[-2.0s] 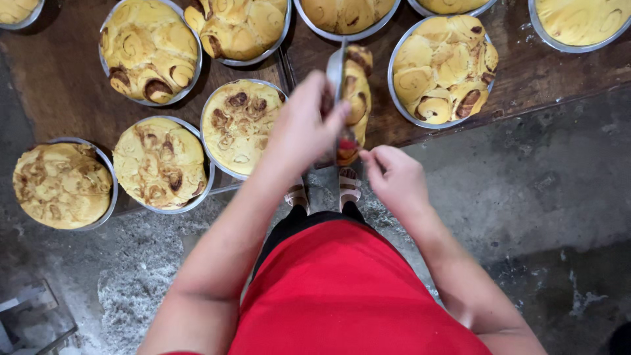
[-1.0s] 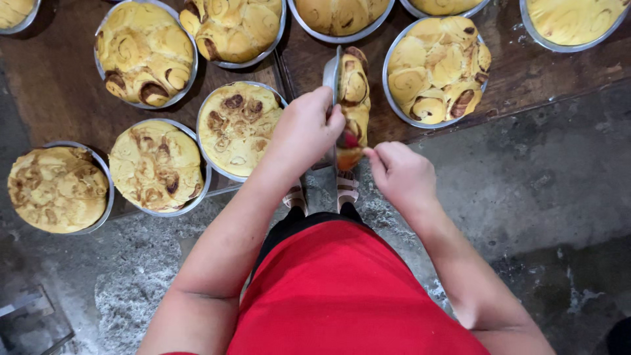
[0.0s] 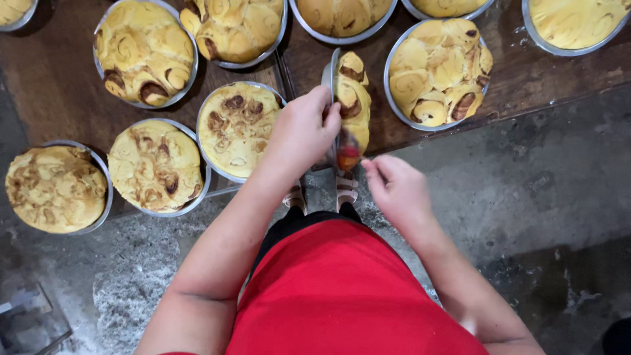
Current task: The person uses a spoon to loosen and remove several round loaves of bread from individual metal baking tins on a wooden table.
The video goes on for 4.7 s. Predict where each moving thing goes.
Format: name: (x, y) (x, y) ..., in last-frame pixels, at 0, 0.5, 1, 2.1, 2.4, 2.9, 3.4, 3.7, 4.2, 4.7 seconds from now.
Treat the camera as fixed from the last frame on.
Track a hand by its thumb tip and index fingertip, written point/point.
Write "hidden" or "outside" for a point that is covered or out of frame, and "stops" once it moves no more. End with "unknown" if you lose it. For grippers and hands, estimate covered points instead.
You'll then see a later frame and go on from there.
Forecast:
metal spoon: (353, 151) (358, 138) hidden hidden hidden (252, 60) (121, 22) (176, 45) (209, 79) (297, 89)
round swirled bread loaf: (353, 106) (354, 97) (363, 102) (394, 20) (400, 11) (205, 135) (47, 99) (49, 74) (45, 83) (45, 83)
round metal baking tin: (331, 97) (332, 97) (328, 113) (281, 140) (258, 152) (175, 133) (43, 107) (32, 82) (54, 82) (54, 82)
round swirled bread loaf: (11, 10) (11, 10) (11, 10) (11, 10) (11, 10) (11, 10) (11, 10) (11, 10) (11, 10) outside
round metal baking tin: (15, 14) (15, 14) (15, 14) (15, 14) (15, 14) (15, 14) (15, 14) (15, 14) (15, 14) outside
left hand: (339, 106)/(327, 105) (341, 98)/(319, 99) (331, 125)/(313, 116) (254, 183)/(244, 182) (238, 196)/(231, 193) (201, 191)/(190, 184) (60, 148)/(68, 141) (47, 108)/(45, 103) (96, 14)/(98, 11) (14, 21)/(27, 16)
right hand: (364, 163)/(373, 168) (374, 155)/(381, 159) (371, 138)/(391, 86) (473, 20)/(426, 0) (481, 21)/outside (237, 98)/(229, 96) (117, 55)/(117, 44) (172, 79)/(176, 77) (211, 100)/(215, 95) (289, 115)/(293, 118)

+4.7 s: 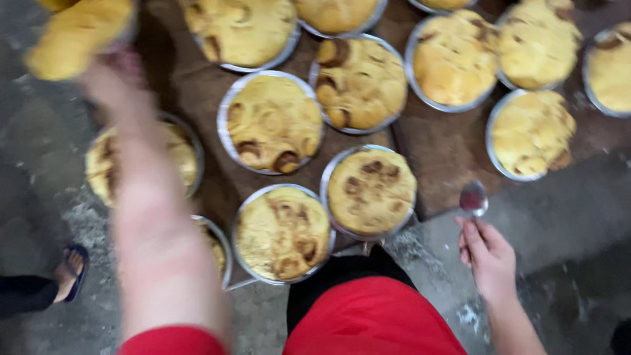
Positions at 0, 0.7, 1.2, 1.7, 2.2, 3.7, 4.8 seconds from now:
metal spoon: (473, 204) (495, 188) (555, 251) (515, 245) (520, 245) (512, 227) (520, 244)
round swirled bread loaf: (81, 37) (590, 299) (620, 272) (604, 263) (608, 261) (605, 247) (619, 265)
round metal baking tin: (104, 41) (419, 243) (477, 224) (470, 224) (473, 223) (474, 197) (476, 213)
left hand: (78, 52)/(98, 48) (455, 280)/(443, 255) (521, 249)/(511, 247) (514, 245)/(503, 243) (516, 245)/(507, 244) (523, 239)/(506, 232) (526, 229)/(511, 231)
right hand: (468, 228)/(458, 225) (503, 208)/(488, 202) (576, 261)/(571, 252) (537, 256)/(527, 258) (541, 256)/(531, 252) (530, 242)/(520, 236) (538, 253)/(529, 249)

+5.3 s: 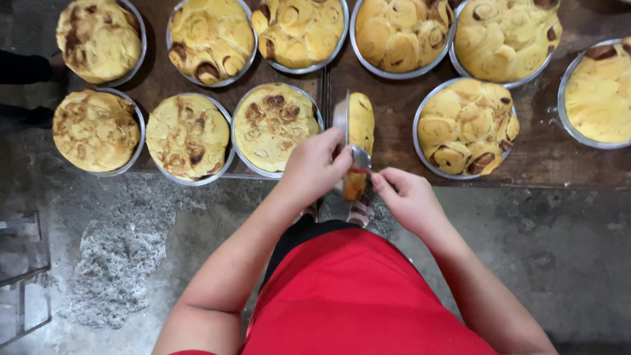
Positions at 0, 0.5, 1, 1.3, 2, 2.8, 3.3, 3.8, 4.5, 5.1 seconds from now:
metal spoon: (362, 163) (355, 173) (357, 157) (359, 156) (360, 137) (360, 158) (359, 150) (358, 159) (360, 180) (363, 177)
round swirled bread loaf: (360, 141) (356, 148) (358, 150) (357, 149) (358, 156) (360, 143) (360, 140) (358, 141) (360, 168) (362, 166)
round metal baking tin: (343, 133) (340, 143) (342, 145) (341, 146) (343, 146) (343, 136) (348, 129) (343, 138) (346, 163) (346, 165)
left hand: (351, 149)/(339, 152) (345, 146)/(336, 150) (345, 150)/(336, 152) (347, 147)/(338, 151) (347, 153)/(337, 156) (352, 145)/(341, 140) (355, 148)/(345, 141) (355, 132)/(346, 132) (360, 150)/(355, 140) (360, 146)/(352, 141)
right hand: (374, 179)/(373, 184) (366, 184)/(365, 190) (369, 169)/(375, 174) (371, 170)/(372, 175) (372, 149)/(378, 154) (367, 170)/(372, 173) (368, 164)/(373, 168) (369, 171)/(375, 176) (372, 191)/(377, 194) (376, 189)/(383, 199)

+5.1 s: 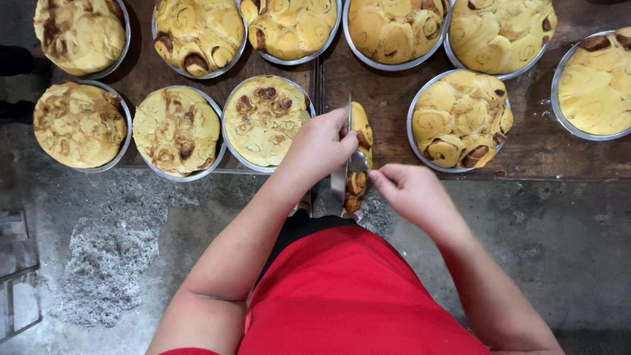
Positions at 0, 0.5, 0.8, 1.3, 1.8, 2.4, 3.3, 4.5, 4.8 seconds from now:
round swirled bread loaf: (360, 153) (359, 146) (360, 147) (355, 144) (356, 143) (356, 144) (361, 136) (367, 129) (365, 128)
round metal baking tin: (343, 153) (344, 148) (344, 148) (337, 144) (337, 143) (338, 144) (342, 136) (347, 127) (345, 128)
left hand: (358, 133)/(349, 128) (354, 124)/(343, 129) (354, 127)/(352, 124) (348, 116)/(338, 124) (344, 116)/(333, 126) (351, 120)/(340, 119) (354, 118)/(351, 99) (355, 123)/(348, 114) (351, 122)/(342, 117)
right hand: (374, 176)/(381, 187) (387, 178)/(390, 190) (380, 173)/(389, 180) (382, 186)/(387, 194) (380, 186)/(385, 188) (364, 180)/(371, 188) (372, 173)/(382, 182) (380, 173)/(389, 181) (375, 182)/(387, 189)

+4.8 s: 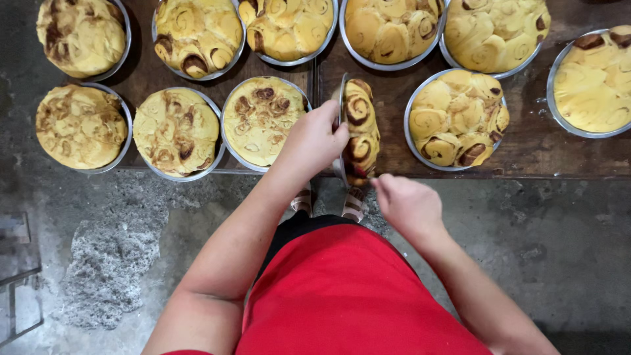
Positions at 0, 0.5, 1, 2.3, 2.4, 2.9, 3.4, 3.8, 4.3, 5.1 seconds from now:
metal spoon: (361, 173) (367, 174) (377, 132) (372, 172) (372, 172) (375, 166) (377, 159) (375, 163) (384, 157) (385, 164)
round swirled bread loaf: (361, 130) (360, 130) (365, 129) (372, 126) (372, 126) (371, 124) (375, 115) (379, 123) (373, 120) (368, 119)
round metal baking tin: (341, 130) (338, 134) (346, 135) (349, 131) (349, 132) (348, 131) (349, 122) (354, 129) (347, 128) (346, 130)
left hand: (346, 124)/(338, 119) (333, 123)/(325, 128) (350, 117)/(335, 123) (345, 134)/(342, 131) (345, 133)/(341, 130) (347, 119)/(339, 115) (353, 139)/(338, 130) (353, 135)/(342, 126) (345, 131)/(336, 120) (340, 125)/(330, 117)
right hand: (371, 183)/(383, 190) (385, 179)/(397, 186) (362, 173)/(381, 118) (385, 179)/(394, 180) (387, 177)/(399, 179) (390, 171)/(402, 175) (391, 167)/(404, 172) (393, 169)/(406, 174) (399, 162)/(409, 166) (403, 162)/(415, 165)

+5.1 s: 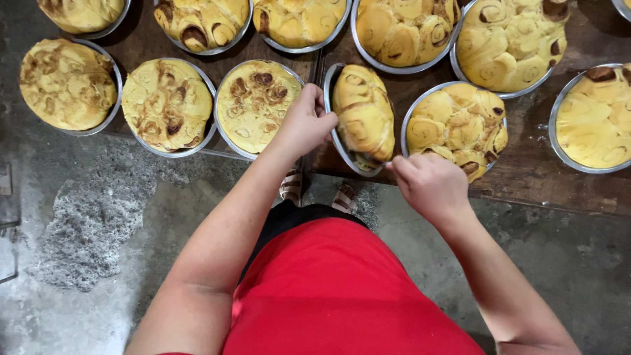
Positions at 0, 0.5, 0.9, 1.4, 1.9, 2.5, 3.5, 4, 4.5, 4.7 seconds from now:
metal spoon: (373, 163) (381, 161) (391, 190) (384, 146) (346, 73) outside (342, 84) (394, 96) (367, 131) (358, 136)
round swirled bread loaf: (363, 114) (364, 114) (363, 128) (372, 129) (385, 102) (226, 11) outside outside hidden hidden
round metal baking tin: (338, 122) (339, 127) (335, 133) (342, 133) (304, 120) (230, 23) outside outside hidden hidden
round swirled bread loaf: (201, 21) (201, 21) (201, 21) (201, 21) (201, 21) (201, 21) outside outside (356, 105) (363, 105)
round metal baking tin: (202, 24) (202, 24) (202, 24) (202, 24) (202, 24) (202, 24) outside outside (334, 102) (342, 101)
left hand: (334, 116)/(324, 106) (328, 122)/(319, 112) (325, 133)/(320, 120) (342, 149)/(336, 141) (273, 143)/(271, 135) (192, 69)/(198, 54) (167, 19)/(167, 14) outside (324, 86)/(322, 94) (339, 88)/(330, 96)
right hand: (391, 164)/(402, 169) (403, 162)/(409, 163) (399, 193)/(407, 168) (377, 177)/(401, 106) (412, 99)/(384, 90) outside (328, 103)/(328, 106) (383, 121)/(381, 118) (390, 145)/(382, 150) (379, 149)/(379, 152)

